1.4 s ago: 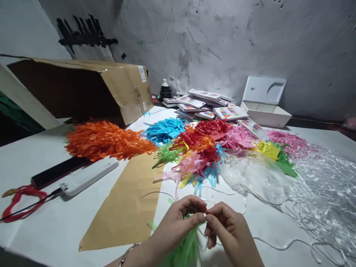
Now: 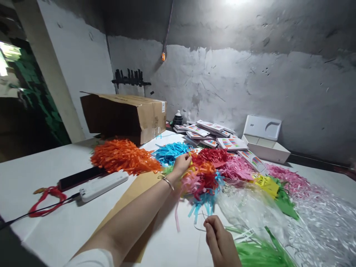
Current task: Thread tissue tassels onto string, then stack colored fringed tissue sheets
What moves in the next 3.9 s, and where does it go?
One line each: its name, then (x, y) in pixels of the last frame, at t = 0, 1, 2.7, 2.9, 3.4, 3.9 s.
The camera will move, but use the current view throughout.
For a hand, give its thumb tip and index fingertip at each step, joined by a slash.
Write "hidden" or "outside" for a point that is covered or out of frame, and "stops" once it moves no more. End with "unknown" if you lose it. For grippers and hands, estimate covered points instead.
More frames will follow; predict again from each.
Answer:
green tissue tassel: (264, 252) (264, 252) (264, 252) (264, 252) outside (245, 252)
yellow tissue tassel: (192, 157) outside outside outside outside (206, 264)
red tissue tassel: hidden (156, 241) (172, 244) (172, 243) (157, 222) (153, 225)
needle with white string: (204, 217) (204, 231) outside outside (284, 255) (224, 238)
left hand: (195, 156)/(193, 153) (197, 223)/(197, 228) (172, 250)/(189, 249) (167, 259)/outside (160, 201)/(169, 195) (187, 174)/(190, 173)
right hand: (205, 224)/(203, 232) (206, 242)/(199, 249) outside outside outside/(279, 265) (229, 253)/(224, 249)

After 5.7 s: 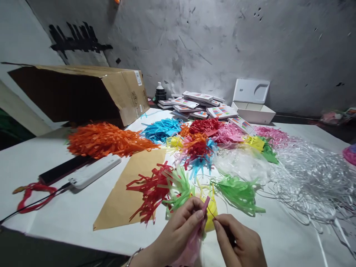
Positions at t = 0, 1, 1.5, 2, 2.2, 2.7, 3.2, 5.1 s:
green tissue tassel: (238, 193) (238, 193) (238, 193) (238, 193) (238, 193) (238, 193) (238, 193) (280, 189)
yellow tissue tassel: (210, 211) (210, 211) (210, 211) (210, 211) (210, 211) (210, 211) (210, 211) outside
red tissue tassel: (153, 191) (155, 190) (169, 179) (183, 200) (179, 223) (178, 245) (176, 248) (285, 215)
pink tissue tassel: (192, 245) (173, 241) (213, 189) (213, 188) (213, 192) (213, 192) (213, 192) (308, 177)
light green tissue tassel: (181, 191) (189, 180) stops
needle with white string: (211, 214) (184, 228) (212, 201) (194, 204) (207, 203) (202, 207) (201, 209) (162, 160)
left hand: (204, 211)/(203, 217) (166, 180)/(170, 172) (162, 188)/(170, 186) (181, 203)/(189, 191) (194, 204)/(197, 215) (193, 209)/(197, 219) (193, 211)/(197, 223) (150, 151)/(150, 156)
right hand: (216, 224)/(211, 231) (185, 228)/(187, 237) (217, 203)/(212, 202) (201, 210)/(194, 212) (210, 207)/(207, 217) (207, 218)/(201, 221) (206, 221)/(200, 225) (299, 190)/(288, 183)

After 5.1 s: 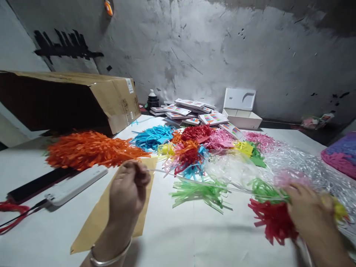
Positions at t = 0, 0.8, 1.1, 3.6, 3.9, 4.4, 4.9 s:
yellow tissue tassel: (338, 210) (324, 217) stops
pink tissue tassel: (292, 180) (297, 189) stops
light green tissue tassel: (199, 193) (199, 193) (197, 186) (172, 178) stops
orange tissue tassel: (187, 149) (187, 149) (187, 149) (196, 168) (190, 177) (189, 196) hidden
pink tissue tassel: (172, 163) (172, 163) (172, 163) (172, 163) (172, 163) (172, 163) (178, 156)
needle with white string: (151, 171) (239, 171) (241, 164) (217, 181) (212, 183) (205, 185) (205, 181)
left hand: (139, 161)/(139, 167) (206, 173)/(207, 172) (205, 189)/(209, 193) unknown
right hand: (284, 193)/(274, 186) (242, 172)/(237, 173) (243, 168)/(240, 171) (218, 183)/(215, 186) (218, 186)/(212, 186) (210, 185)/(205, 189) (211, 180)/(206, 188)

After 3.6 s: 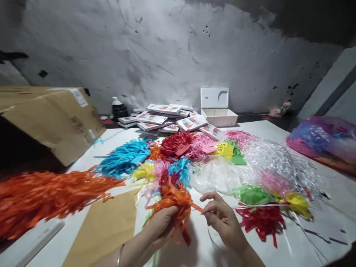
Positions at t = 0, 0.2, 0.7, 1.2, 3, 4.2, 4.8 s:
orange tissue tassel: (177, 204) (173, 213) (173, 242) hidden (179, 231) hidden (161, 259)
pink tissue tassel: (156, 180) (156, 180) (156, 180) (160, 176) (183, 206) (177, 221) (177, 221)
blue tissue tassel: (181, 171) (181, 171) (181, 171) (181, 171) (181, 171) (174, 166) (185, 229)
needle with white string: (203, 211) (198, 211) (190, 217) (191, 207) (203, 204) (197, 198) (207, 202)
right hand: (204, 215)/(201, 218) (204, 214)/(198, 215) (196, 216)/(191, 222) (197, 206)/(194, 214) (207, 202)/(201, 204) (203, 204)/(198, 206) (210, 209)/(205, 208)

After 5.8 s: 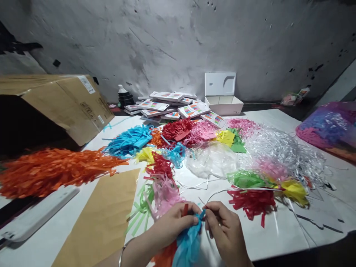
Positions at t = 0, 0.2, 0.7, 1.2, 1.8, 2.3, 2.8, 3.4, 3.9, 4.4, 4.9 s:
orange tissue tassel: (166, 254) (170, 255) (169, 242) (165, 245) (166, 247) (167, 242) (152, 249) (148, 250) stops
blue tissue tassel: (188, 245) (190, 242) (183, 233) (180, 235) (179, 240) (201, 201) (196, 200) stops
needle with white string: (202, 203) (201, 199) (200, 207) (197, 211) (196, 214) (191, 206) (185, 211) (185, 213) stops
left hand: (201, 222)/(202, 218) (202, 210)/(200, 208) (191, 206)/(187, 209) (196, 210)/(189, 213) (196, 210)/(194, 214) (194, 202)/(188, 209) (175, 208)/(182, 230) (174, 207)/(178, 231) (175, 210)/(178, 233) stops
right hand: (208, 209)/(202, 213) (207, 205)/(201, 206) (204, 214)/(196, 215) (202, 215)/(197, 221) (192, 215)/(192, 223) (196, 211)/(192, 209) (190, 217)/(185, 221) (190, 220)/(188, 229) (193, 222)/(188, 226) (192, 224)/(187, 227) (194, 223)/(188, 223)

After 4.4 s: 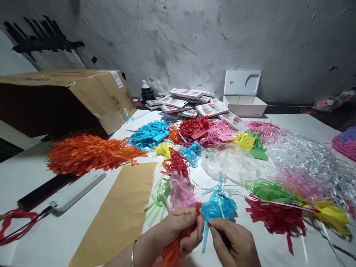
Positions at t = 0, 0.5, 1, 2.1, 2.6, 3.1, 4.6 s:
light green tissue tassel: (159, 197) (159, 197) (159, 197) (159, 197) (159, 197) (159, 197) (173, 199)
orange tissue tassel: (174, 250) (174, 250) (173, 256) (231, 214) (254, 211) stops
pink tissue tassel: (182, 191) (182, 191) (182, 191) (182, 191) (182, 191) (181, 182) (147, 178)
blue tissue tassel: (219, 205) (219, 205) (219, 205) (253, 213) (285, 221) stops
needle with white string: (205, 219) (206, 218) (206, 224) (168, 175) (209, 209) (225, 197) (209, 195)
left hand: (197, 210)/(199, 236) (197, 213)/(199, 237) (203, 224)/(203, 253) (164, 170)/(164, 176) (208, 208)/(207, 217) (198, 201)/(199, 206) (201, 210)/(206, 212)
right hand: (213, 230)/(207, 232) (215, 229)/(209, 229) (212, 230)/(205, 229) (261, 205)/(258, 206) (210, 216)/(203, 214) (229, 204)/(226, 208) (211, 205)/(206, 205)

